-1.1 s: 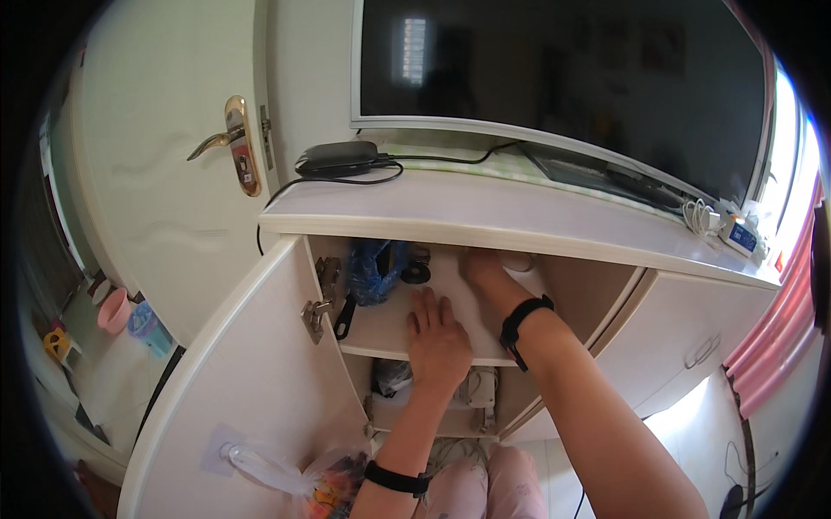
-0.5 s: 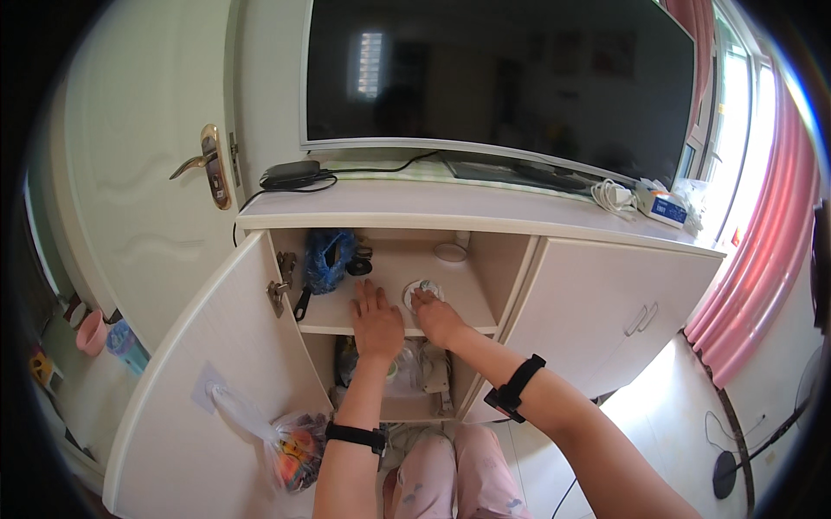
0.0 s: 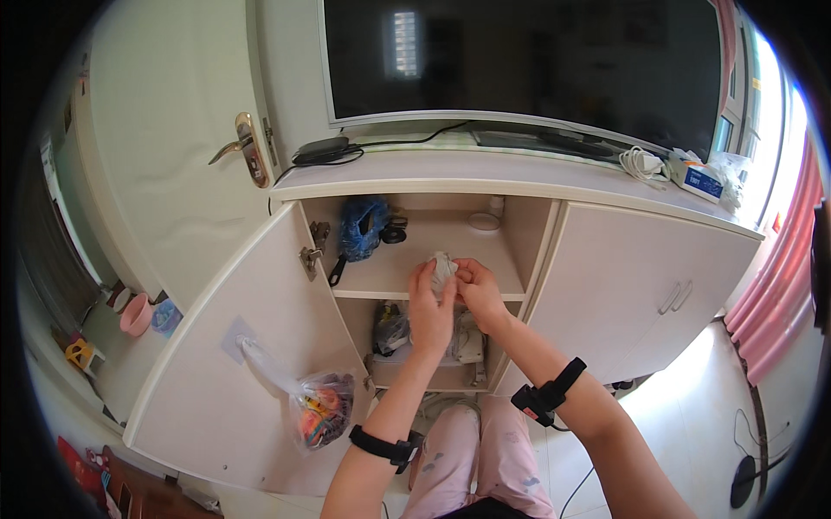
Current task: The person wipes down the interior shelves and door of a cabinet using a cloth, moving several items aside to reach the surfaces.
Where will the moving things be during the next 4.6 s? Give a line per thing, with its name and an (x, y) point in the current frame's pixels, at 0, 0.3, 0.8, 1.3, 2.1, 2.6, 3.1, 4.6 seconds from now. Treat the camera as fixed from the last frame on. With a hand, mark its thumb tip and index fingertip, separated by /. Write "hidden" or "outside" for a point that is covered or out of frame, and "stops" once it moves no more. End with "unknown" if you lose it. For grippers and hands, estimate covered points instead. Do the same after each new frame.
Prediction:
white cloth: (443, 271) (368, 267) (408, 247) (399, 240) hidden hidden (434, 247) (400, 236)
left hand: (442, 278)/(428, 261) (389, 281)/(383, 260) (409, 270)/(407, 250) (408, 255)/(400, 245) (422, 247)/(425, 240) (408, 223)/(409, 211) (421, 255)/(430, 237) (396, 250)/(399, 232)

